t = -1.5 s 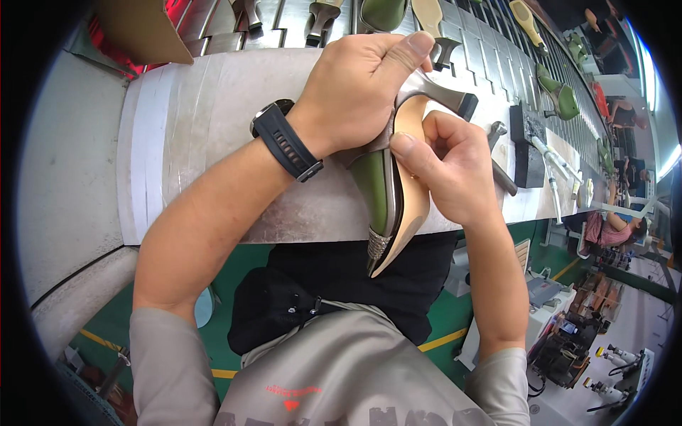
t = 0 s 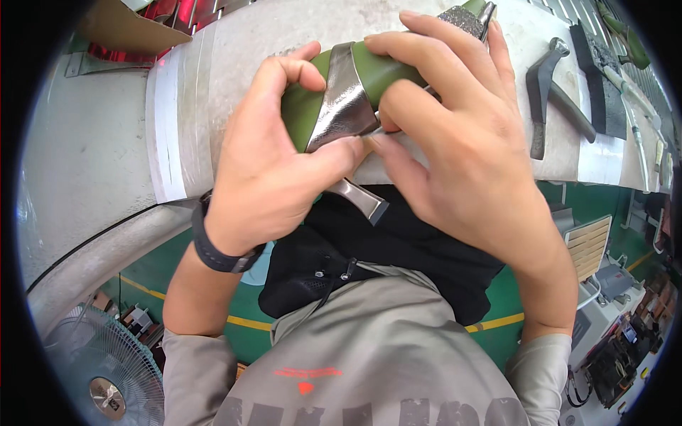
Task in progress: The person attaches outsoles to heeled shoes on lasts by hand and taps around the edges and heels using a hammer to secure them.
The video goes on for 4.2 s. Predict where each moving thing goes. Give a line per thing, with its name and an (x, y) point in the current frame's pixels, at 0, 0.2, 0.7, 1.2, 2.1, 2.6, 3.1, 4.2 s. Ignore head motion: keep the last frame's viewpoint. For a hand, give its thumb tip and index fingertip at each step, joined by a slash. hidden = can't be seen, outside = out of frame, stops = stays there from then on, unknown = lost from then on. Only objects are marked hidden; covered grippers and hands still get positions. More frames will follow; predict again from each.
heeled shoe on green last: (378, 80) (375, 78) (366, 77) (394, 77) (422, 79) (413, 73) (414, 78) (380, 80)
dark cobbler's hammer: (548, 91) (548, 91) (548, 91) (548, 91) (594, 136) (563, 89) (565, 21) (426, 217)
left hand: (352, 140)/(328, 86) (349, 136)/(328, 52) (362, 125)/(344, 37) (370, 120)/(343, 35) (421, 116)/outside (414, 126)/outside (412, 135)/outside (398, 86)/(397, 38)
right hand: (384, 143)/(389, 103) (392, 136)/(394, 90) (390, 132)/(384, 68) (420, 114)/(410, 20) (559, 113)/(565, 64) (500, 82)/(504, 43) outside (385, 183)/(396, 129)

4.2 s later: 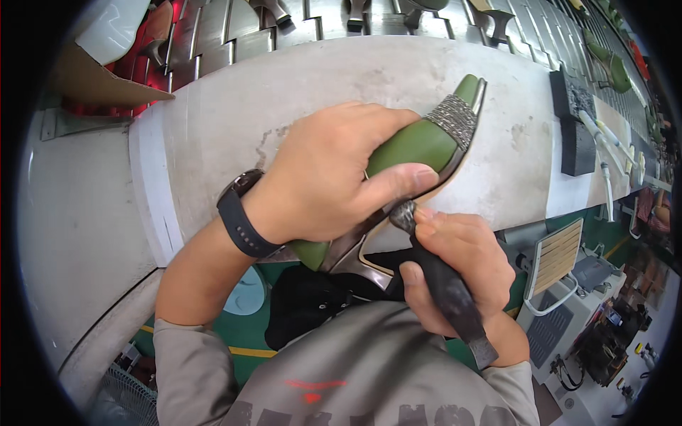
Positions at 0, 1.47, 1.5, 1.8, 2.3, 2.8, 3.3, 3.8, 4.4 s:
heeled shoe on green last: (400, 165) (407, 139) (415, 125) (491, 258) (442, 303) (327, 214) (327, 199) (321, 194) (330, 193)
dark cobbler's hammer: (445, 285) (531, 105) (529, 111) (563, 197) hidden (469, 318) (511, 288) (457, 329) (530, 341)
left hand: (417, 173)/(414, 119) (439, 166)/(424, 63) (447, 159)/(430, 40) (503, 279)/(635, 118) (495, 304)/(624, 264) (378, 269)/(361, 258) (381, 262)/(359, 246) (361, 257)/(363, 245) (373, 256)/(363, 246)
right hand: (407, 256)/(424, 224) (505, 82)/(497, 75) (502, 86)/(495, 78) (541, 178)/(542, 147) outside/(610, 374) (429, 314)/(430, 288) (465, 296)/(467, 254) (408, 327)/(408, 306) (518, 369)/(532, 307)

